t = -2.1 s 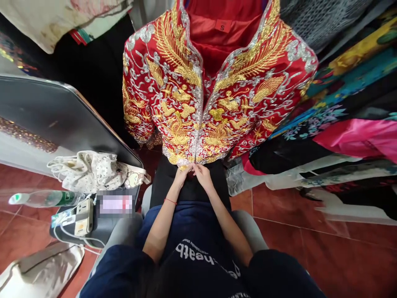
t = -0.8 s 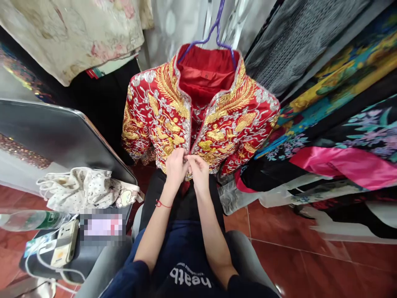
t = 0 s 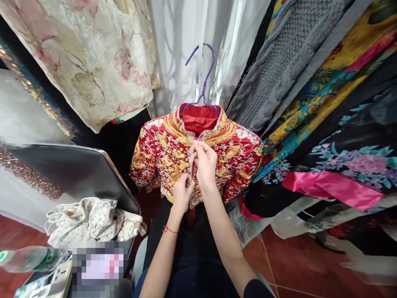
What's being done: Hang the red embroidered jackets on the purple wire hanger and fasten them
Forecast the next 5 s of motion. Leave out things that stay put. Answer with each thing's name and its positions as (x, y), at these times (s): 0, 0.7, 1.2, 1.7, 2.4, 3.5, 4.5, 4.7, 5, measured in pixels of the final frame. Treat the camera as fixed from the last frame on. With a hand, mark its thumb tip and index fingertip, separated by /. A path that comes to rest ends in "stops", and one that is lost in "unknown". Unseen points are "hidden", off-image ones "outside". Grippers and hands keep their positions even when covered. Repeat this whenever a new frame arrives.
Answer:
left hand: (192, 182)/(190, 185) (185, 134)/(185, 130) (158, 121)/(158, 121) (155, 126)/(155, 134) (155, 130)/(155, 136) (158, 133)/(159, 139) (166, 142)/(159, 133) (180, 165)/(171, 161) (192, 183)/(186, 189)
right hand: (196, 141)/(191, 144) (195, 144)/(199, 154) (233, 121)/(232, 122) (232, 124)/(231, 136) (231, 131)/(229, 126) (200, 140)/(199, 146) (200, 176)/(199, 180) (195, 181)/(195, 185) (192, 186)/(194, 193)

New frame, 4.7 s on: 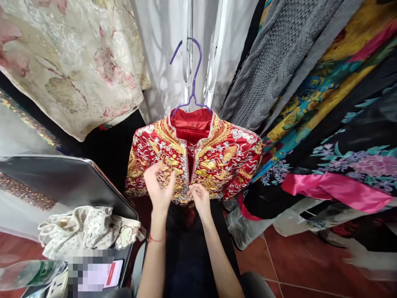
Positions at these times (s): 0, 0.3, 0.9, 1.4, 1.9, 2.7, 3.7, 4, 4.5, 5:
red and gold embroidered jacket: (191, 159) (192, 156) (191, 159) (189, 162) (197, 171) (211, 176) (245, 270) (232, 262) (236, 290) (224, 294)
left hand: (172, 171)/(163, 167) (187, 188)/(182, 194) (189, 195)/(184, 201) (184, 157)/(164, 150) (139, 148)/(138, 149) (142, 136)/(139, 135) outside/(239, 250) (224, 243)/(220, 227) outside (167, 253)/(173, 237)
right hand: (190, 186)/(190, 190) (188, 191)/(190, 197) (190, 208)/(190, 210) (223, 143)/(227, 136) (216, 136)/(220, 141) (223, 137)/(225, 144) (253, 233)/(249, 241) (236, 246)/(221, 231) (232, 224)/(222, 197) (301, 271)/(297, 280)

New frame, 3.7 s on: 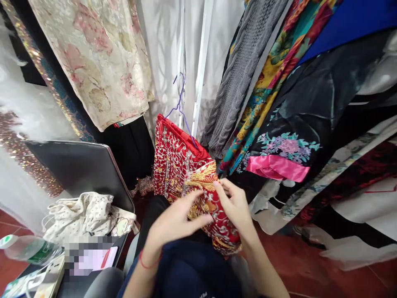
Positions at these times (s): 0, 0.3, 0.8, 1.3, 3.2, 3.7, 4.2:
red and gold embroidered jacket: (211, 207) (205, 210) (206, 226) (195, 216) (122, 144) (88, 164) (95, 162)
left hand: (211, 219)/(208, 197) (202, 203)/(200, 193) (193, 229)/(190, 230) (161, 201)/(165, 191) (98, 114)/(107, 115) (71, 147)/(74, 152) (117, 149)/(94, 147)
right hand: (215, 183)/(215, 193) (206, 192)/(198, 188) (209, 194)/(202, 173) (240, 199)/(232, 196) (191, 194)/(186, 189) (189, 190)/(184, 184) (193, 146)/(193, 133)

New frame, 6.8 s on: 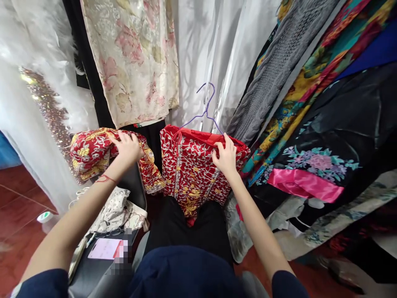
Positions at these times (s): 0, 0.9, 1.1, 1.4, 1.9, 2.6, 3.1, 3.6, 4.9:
red and gold embroidered jacket: (115, 151) (124, 151) (124, 150) (112, 140) (100, 150) (107, 158) (111, 157) stops
left hand: (143, 147)/(137, 134) (124, 149)/(121, 137) (115, 143)/(118, 139) (101, 132)/(113, 130) (115, 174)/(110, 166) (145, 133)/(143, 133) (177, 136)/(176, 135) (179, 139)/(177, 140) (177, 150)/(178, 140)
right hand: (215, 151)/(214, 146) (175, 149)/(172, 143) (145, 154)/(135, 138) (134, 132)/(125, 128) (120, 157)/(114, 156) (164, 144)/(162, 143) (179, 151)/(183, 150) (181, 152)/(181, 154) (183, 146)/(186, 155)

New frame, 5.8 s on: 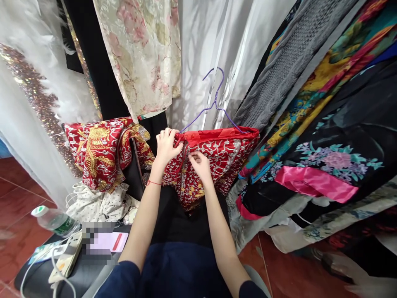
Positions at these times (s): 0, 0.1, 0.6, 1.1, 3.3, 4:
left hand: (180, 143)/(179, 135) (186, 142)/(179, 136) (187, 136)/(178, 138) (177, 132)/(180, 136) (189, 130)/(183, 142) (179, 131)/(175, 134)
right hand: (189, 156)/(188, 157) (188, 149)/(188, 150) (188, 142)/(187, 144) (186, 144)/(185, 148) unknown

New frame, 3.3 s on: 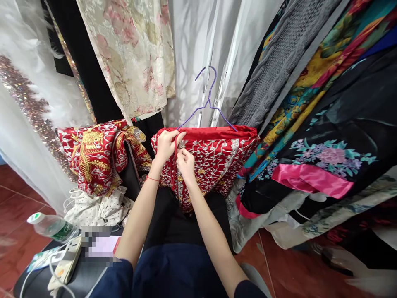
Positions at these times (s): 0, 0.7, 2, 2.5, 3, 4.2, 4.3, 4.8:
red embroidered skirt: (202, 164) (201, 162) (206, 175) (212, 194) (205, 193) (180, 172) (176, 177) (148, 148)
left hand: (183, 131)/(177, 143) (174, 132)/(170, 135) (175, 147)/(175, 150) (219, 205)/(205, 181) (192, 187)/(197, 180) (154, 133)/(159, 125) (139, 129)/(148, 128) (88, 143)/(99, 138)

